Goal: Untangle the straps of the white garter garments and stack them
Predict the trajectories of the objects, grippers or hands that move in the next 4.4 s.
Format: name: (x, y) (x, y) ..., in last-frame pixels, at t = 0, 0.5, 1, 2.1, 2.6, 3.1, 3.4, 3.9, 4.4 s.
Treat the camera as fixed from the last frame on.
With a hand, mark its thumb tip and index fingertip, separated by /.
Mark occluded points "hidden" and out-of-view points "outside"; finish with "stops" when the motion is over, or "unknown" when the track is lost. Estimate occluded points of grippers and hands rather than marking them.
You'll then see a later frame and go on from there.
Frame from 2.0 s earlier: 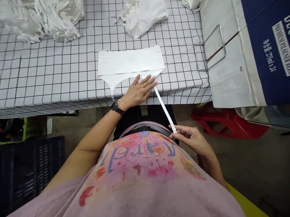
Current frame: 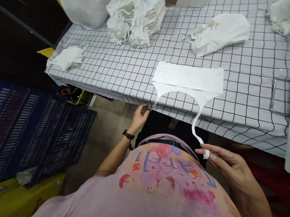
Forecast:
white strapped garter garment: (188, 80) (187, 80) (187, 80) (183, 85) (186, 84) (188, 82) (188, 81) stops
left hand: (148, 110)/(149, 108) (150, 113)/(152, 112) (149, 121)/(150, 119) (152, 132)/(155, 130) (154, 130)/(156, 130) (164, 128)/(164, 130) (170, 126)/(170, 129) (173, 123)/(173, 129) (173, 123)/(173, 127)
right hand: (207, 153)/(200, 147) (194, 144)/(189, 139) (193, 138)/(184, 135) (165, 134)/(162, 129) (173, 133)/(169, 125) (178, 131)/(179, 125) (181, 129)/(181, 120) (184, 129)/(182, 122) (183, 131)/(181, 125)

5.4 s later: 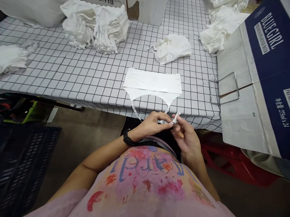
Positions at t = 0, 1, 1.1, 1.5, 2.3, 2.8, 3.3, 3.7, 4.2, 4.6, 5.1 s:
left hand: (177, 125)/(176, 127) (171, 121)/(171, 122) (168, 114)/(169, 115) (163, 90)/(162, 93) (163, 87)/(163, 90) (164, 85)/(161, 92) (165, 86)/(161, 94) (164, 86)/(161, 93) (163, 87)/(162, 92) (148, 89)/(151, 87) (127, 111)/(131, 109)
right hand: (177, 116)/(174, 120) (179, 116)/(178, 118) (178, 115)/(178, 116) (173, 96)/(173, 99) (166, 87)/(167, 92) (167, 86)/(168, 89) (164, 87)/(166, 90) (166, 86)/(166, 93) (172, 112)/(170, 115) (169, 121)/(169, 122) (135, 115)/(135, 116)

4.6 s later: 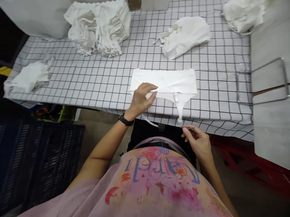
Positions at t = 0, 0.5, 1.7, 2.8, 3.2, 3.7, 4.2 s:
white strapped garter garment: (164, 84) (162, 86) (155, 91) (155, 87) (156, 86) (157, 86) (157, 83)
left hand: (155, 93)/(158, 90) (134, 118)/(138, 115) (143, 130)/(146, 126) (149, 126)/(150, 128) (154, 122)/(149, 118) (155, 121)/(151, 114) (150, 111)/(150, 108)
right hand: (181, 128)/(180, 127) (142, 120)/(143, 121) (152, 126)/(150, 122) (154, 123)/(152, 117) (151, 119)/(152, 121) (154, 112)/(155, 117) (154, 105)/(158, 107)

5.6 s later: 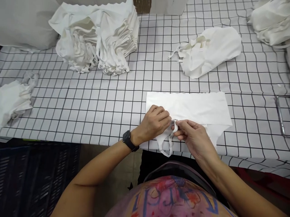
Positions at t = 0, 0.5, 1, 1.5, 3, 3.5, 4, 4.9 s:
white strapped garter garment: (188, 111) (188, 110) (186, 111) (186, 111) (184, 110) (185, 109) (191, 110) (72, 213)
left hand: (170, 119)/(169, 122) (169, 120)/(170, 122) (170, 120)/(169, 125) (169, 120)/(166, 127) (149, 108)/(143, 97) (156, 99)/(149, 92) unknown
right hand: (174, 121)/(177, 125) (173, 120)/(177, 125) (172, 120)/(174, 126) (166, 123)/(176, 130) (230, 106)/(230, 95) (217, 100)/(223, 98) (243, 99)/(243, 94) (147, 161)/(153, 149)

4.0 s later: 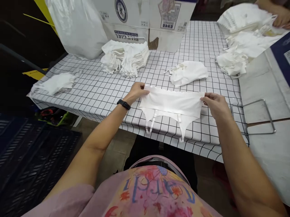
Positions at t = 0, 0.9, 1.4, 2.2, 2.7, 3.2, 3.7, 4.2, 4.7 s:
white strapped garter garment: (171, 104) (96, 116) (116, 93) (113, 87) (104, 88) stops
white strapped garter garment: (188, 73) (188, 73) (188, 73) (188, 73) (186, 72) (193, 69) (201, 67) (189, 88) (194, 100)
right hand: (200, 98)/(201, 96) (134, 102)/(138, 104) (138, 87)/(137, 86) (152, 91)/(151, 91) (186, 75)/(187, 77) (223, 41)/(221, 50) outside/(280, 22) (220, 66)/(224, 77) (288, 51)/(257, 69)

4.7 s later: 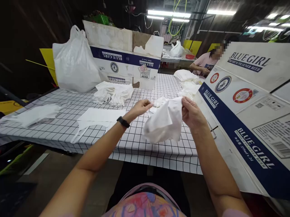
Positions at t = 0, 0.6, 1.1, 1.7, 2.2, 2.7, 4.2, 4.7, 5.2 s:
white strapped garter garment: (165, 120) (173, 112) (166, 108) (163, 97) (154, 132) (159, 139) (180, 108) (191, 109) (176, 144)
left hand: (156, 103)/(152, 110) (170, 99)/(166, 106) (171, 87)/(166, 91) (161, 72)/(158, 76) (156, 149)/(153, 155) (169, 135)/(170, 132) (131, 85)/(131, 79) (119, 89)/(124, 79) (127, 125)/(128, 120)
right hand: (182, 98)/(181, 103) (189, 100)/(189, 104) (185, 100)/(187, 101) (180, 84)/(182, 85) (166, 142)/(168, 144) (169, 135)/(170, 138) unknown

